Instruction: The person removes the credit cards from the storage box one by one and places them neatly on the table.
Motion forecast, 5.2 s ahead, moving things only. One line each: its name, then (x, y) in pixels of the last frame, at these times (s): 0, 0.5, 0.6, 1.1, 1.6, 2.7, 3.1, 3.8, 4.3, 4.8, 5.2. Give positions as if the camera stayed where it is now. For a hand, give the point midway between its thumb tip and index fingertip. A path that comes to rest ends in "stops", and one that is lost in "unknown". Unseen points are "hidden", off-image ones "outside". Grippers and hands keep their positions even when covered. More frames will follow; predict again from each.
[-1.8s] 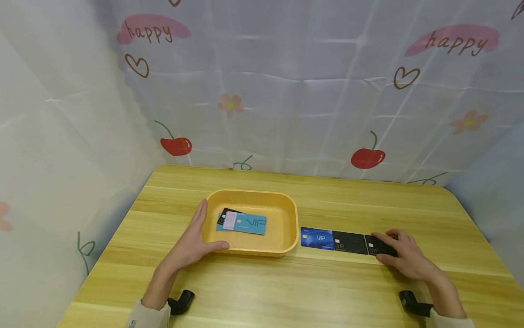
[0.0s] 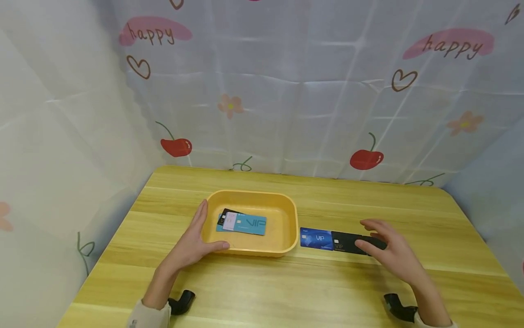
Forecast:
right hand: (360, 232) (341, 234) (337, 234) (312, 230) (290, 226) (252, 223) (248, 223) stops

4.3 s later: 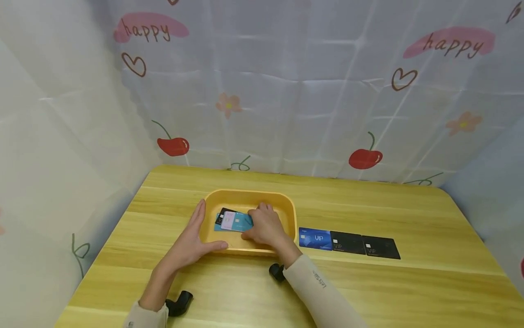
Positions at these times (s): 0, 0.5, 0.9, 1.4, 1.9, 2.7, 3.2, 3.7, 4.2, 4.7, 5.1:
light blue VIP card: (246, 222) (245, 222) (243, 222) (242, 223) (242, 223) (262, 232) (276, 233) (291, 239) (306, 243) (317, 251) (317, 257)
right hand: (246, 226) (246, 224) (245, 223) (243, 225) (243, 225) (261, 233) (276, 234) (289, 239) (303, 242) (314, 251) (316, 257)

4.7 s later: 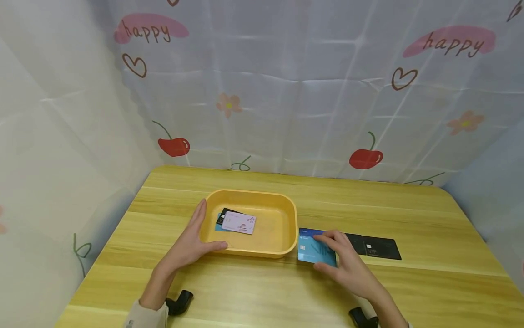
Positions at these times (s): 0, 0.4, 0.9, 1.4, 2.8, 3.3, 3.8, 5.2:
light blue VIP card: (317, 251) (317, 257) (317, 266) (316, 265) (317, 260) stops
right hand: (314, 251) (316, 258) (315, 266) (315, 265) (318, 261) (315, 257) (310, 251) (288, 236)

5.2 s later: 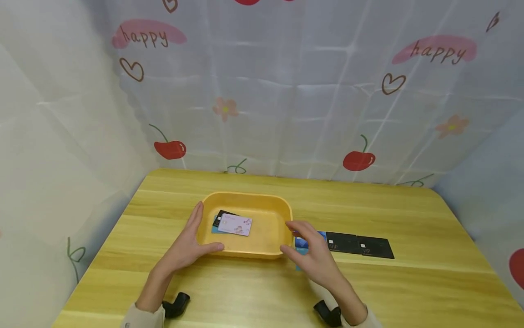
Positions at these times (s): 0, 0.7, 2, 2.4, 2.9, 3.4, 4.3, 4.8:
right hand: (284, 236) (256, 221) (240, 220) (237, 220) (237, 222) (234, 224) stops

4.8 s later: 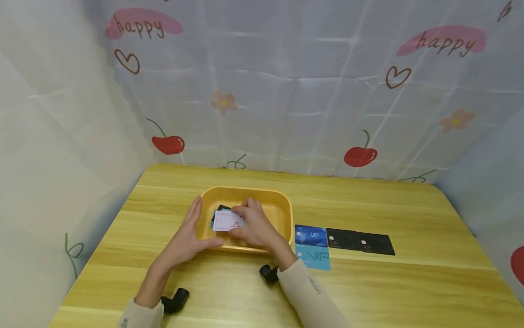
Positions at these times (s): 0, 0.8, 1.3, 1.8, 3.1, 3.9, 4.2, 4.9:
pale pink patterned card: (230, 221) (236, 220) (247, 227) (257, 230) (297, 242) (325, 256) (338, 260) (347, 263)
right hand: (232, 222) (237, 221) (247, 229) (258, 232) (297, 242) (324, 257) (338, 260) (347, 263)

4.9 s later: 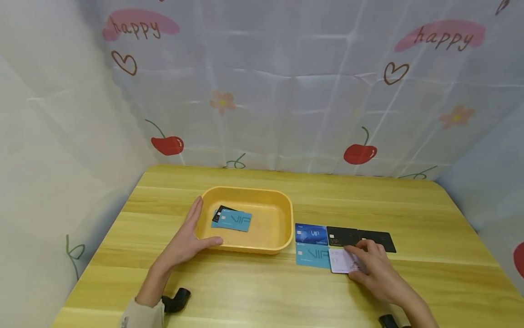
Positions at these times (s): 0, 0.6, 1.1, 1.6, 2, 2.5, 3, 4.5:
right hand: (347, 261) (348, 260) (346, 259) (347, 262) (346, 261) (340, 259) (330, 252) (330, 252)

